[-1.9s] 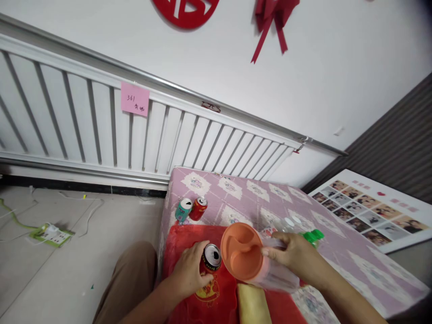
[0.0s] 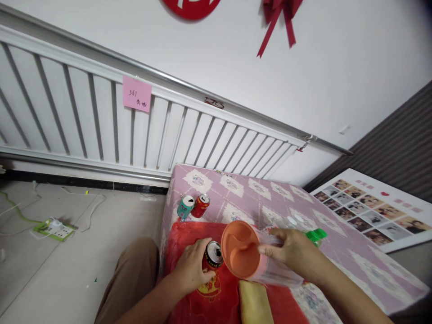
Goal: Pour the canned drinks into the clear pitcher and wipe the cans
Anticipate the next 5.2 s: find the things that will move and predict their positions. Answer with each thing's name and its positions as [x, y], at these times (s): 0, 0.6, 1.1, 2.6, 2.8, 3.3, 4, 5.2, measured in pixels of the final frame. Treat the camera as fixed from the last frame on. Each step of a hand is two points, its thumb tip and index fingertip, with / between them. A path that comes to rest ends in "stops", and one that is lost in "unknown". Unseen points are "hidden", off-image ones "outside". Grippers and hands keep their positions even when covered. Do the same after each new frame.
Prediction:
right hand: [258, 244]/[273, 252] [258, 244]/[271, 251] [258, 244]/[268, 250] [258, 244]/[262, 245] [258, 243]/[263, 246] [258, 244]/[266, 249] [260, 242]/[269, 249] [259, 243]/[264, 246]

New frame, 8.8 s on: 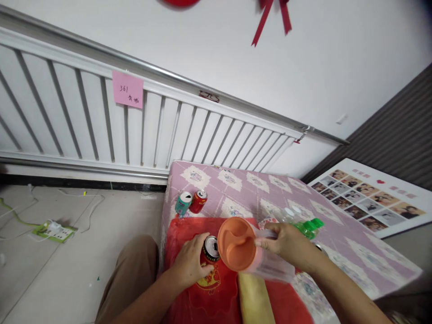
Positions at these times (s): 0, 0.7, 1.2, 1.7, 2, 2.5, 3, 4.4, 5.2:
clear pitcher with orange lid: [252, 250] [254, 242] [247, 216] stops
folded yellow cloth: [256, 300] [256, 300] [256, 300] [256, 300] [256, 300] [251, 302] [262, 298] [224, 290] [223, 290]
right hand: [253, 238]/[267, 244] [269, 231]/[280, 239] [273, 210]/[271, 224] unknown

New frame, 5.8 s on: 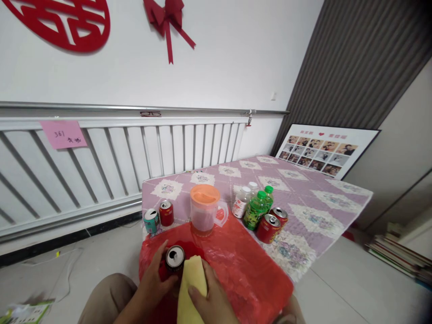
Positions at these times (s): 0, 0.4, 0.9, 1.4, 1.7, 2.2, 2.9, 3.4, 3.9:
folded yellow cloth: [192, 289] [191, 289] [190, 291] [201, 289] [205, 287] [201, 286] [197, 284] [191, 288] [192, 289]
left hand: [171, 274]/[167, 240] [169, 275]/[167, 239] [169, 276]/[169, 243] [172, 275]/[168, 242] [171, 276]/[168, 242] [166, 276]/[171, 254] [173, 266]/[169, 241] [174, 266]/[171, 240] [170, 270]/[172, 237]
right hand: [194, 287]/[199, 258] [194, 287]/[199, 259] [193, 292]/[198, 261] [203, 277]/[205, 257] [211, 268]/[206, 257] unknown

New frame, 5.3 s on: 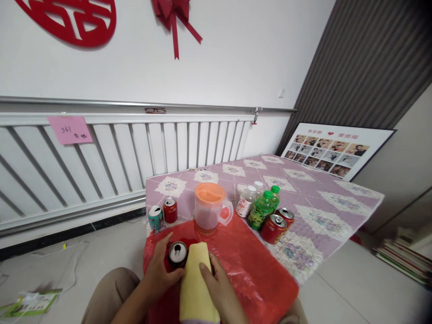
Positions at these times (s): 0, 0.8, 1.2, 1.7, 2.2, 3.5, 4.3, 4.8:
left hand: [178, 267]/[172, 234] [176, 262]/[168, 233] [172, 266]/[173, 232] [174, 264]/[174, 232] [179, 263]/[172, 233] [174, 264]/[172, 232] [172, 265]/[172, 231] [169, 265]/[168, 230]

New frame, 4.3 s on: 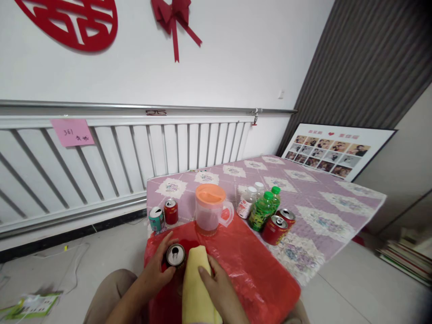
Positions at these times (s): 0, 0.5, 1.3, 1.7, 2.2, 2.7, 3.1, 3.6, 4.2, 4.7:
open red can with dark rim: [175, 259] [173, 258] [175, 259] [174, 258] [174, 258] [171, 254] [174, 257] [176, 258] [178, 262] [194, 270]
folded yellow cloth: [198, 286] [196, 288] [197, 282] [195, 289] [194, 290] [233, 288] [235, 293] [232, 286] [232, 284] [243, 293]
left hand: [173, 266]/[172, 233] [170, 266]/[169, 231] [174, 268]/[167, 233] [170, 268]/[169, 232] [176, 266]/[167, 233] [174, 260]/[165, 231] [176, 263]/[167, 232] [178, 264]/[169, 233] [178, 266]/[168, 234] [194, 277]/[183, 236]
right hand: [199, 265]/[199, 253] [197, 270]/[197, 257] [199, 260]/[200, 246] [197, 271]/[197, 256] [195, 273]/[195, 259] [235, 268]/[231, 257] [238, 274]/[239, 261] [222, 282]/[216, 264] [224, 281]/[222, 259] [192, 295]/[197, 253]

